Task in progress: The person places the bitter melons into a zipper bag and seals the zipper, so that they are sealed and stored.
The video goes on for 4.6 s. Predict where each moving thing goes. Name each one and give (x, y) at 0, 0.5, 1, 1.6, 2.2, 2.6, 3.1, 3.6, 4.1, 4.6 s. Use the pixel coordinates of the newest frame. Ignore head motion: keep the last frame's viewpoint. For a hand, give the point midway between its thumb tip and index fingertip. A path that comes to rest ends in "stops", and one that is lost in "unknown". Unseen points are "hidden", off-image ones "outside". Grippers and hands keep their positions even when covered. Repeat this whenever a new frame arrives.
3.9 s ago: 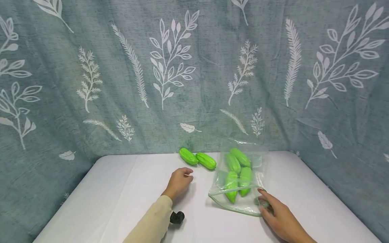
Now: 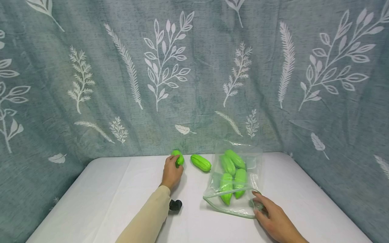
green bitter melon: (178, 158) (176, 159) (176, 159) (176, 164) (178, 167) (179, 170) (180, 175) (183, 179) (191, 184) (201, 188)
left hand: (185, 158) (183, 159) (181, 159) (180, 163) (182, 166) (183, 170) (182, 175) (184, 181) (192, 184) (201, 188)

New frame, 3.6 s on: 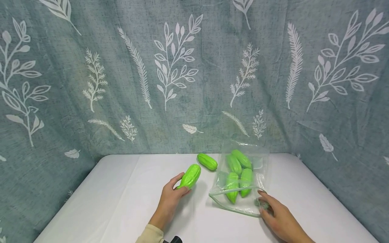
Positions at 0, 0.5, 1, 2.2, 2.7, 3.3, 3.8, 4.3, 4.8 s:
green bitter melon: (190, 177) (198, 181) (207, 185) (232, 206) (235, 206) (242, 207) stops
left hand: (191, 178) (198, 182) (207, 186) (230, 207) (235, 208) (243, 207) (243, 206) (243, 205) (243, 209)

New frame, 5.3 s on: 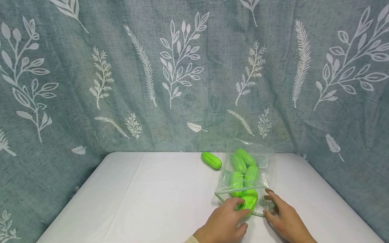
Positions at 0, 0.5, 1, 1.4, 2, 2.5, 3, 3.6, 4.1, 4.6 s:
green bitter melon: (248, 202) (250, 200) (251, 198) (251, 195) (252, 192) (252, 193) (253, 191) (254, 187) (255, 183) (255, 183)
left hand: (251, 214) (254, 215) (256, 213) (257, 210) (256, 210) (255, 221) (254, 222) (256, 218) (260, 214) (259, 219)

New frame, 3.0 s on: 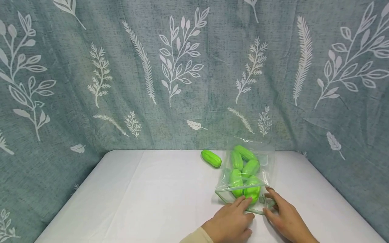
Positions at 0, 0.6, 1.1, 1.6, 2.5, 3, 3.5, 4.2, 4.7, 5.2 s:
green bitter melon: (253, 190) (254, 185) (255, 181) stops
left hand: (254, 220) (256, 216) (260, 213) (259, 217) (257, 216) (242, 202) (221, 181) (211, 172) stops

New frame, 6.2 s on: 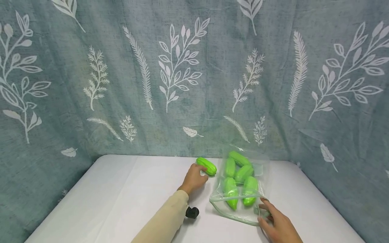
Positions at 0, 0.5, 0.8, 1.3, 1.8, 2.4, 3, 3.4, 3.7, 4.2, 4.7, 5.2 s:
green bitter melon: (206, 166) (207, 166) (208, 166) (208, 165) (207, 165) (207, 165) (203, 164) (203, 166) (203, 167) (201, 172) (202, 181) (202, 189)
left hand: (210, 171) (213, 166) (214, 165) (217, 166) (216, 167) (215, 165) (212, 164) (211, 166) (211, 165) (209, 169) (210, 178) (208, 183)

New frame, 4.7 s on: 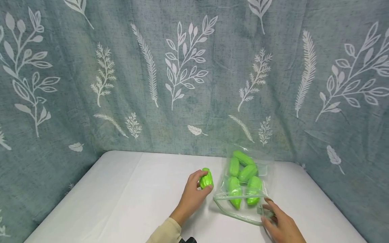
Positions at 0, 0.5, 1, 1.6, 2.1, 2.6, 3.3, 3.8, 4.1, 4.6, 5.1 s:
green bitter melon: (206, 179) (207, 187) (206, 189) (212, 191) (218, 195) (230, 211) (232, 219) (231, 218) (230, 215) (232, 215) (233, 213)
left hand: (215, 176) (213, 182) (211, 185) (217, 189) (223, 194) (233, 209) (237, 218) (237, 217) stops

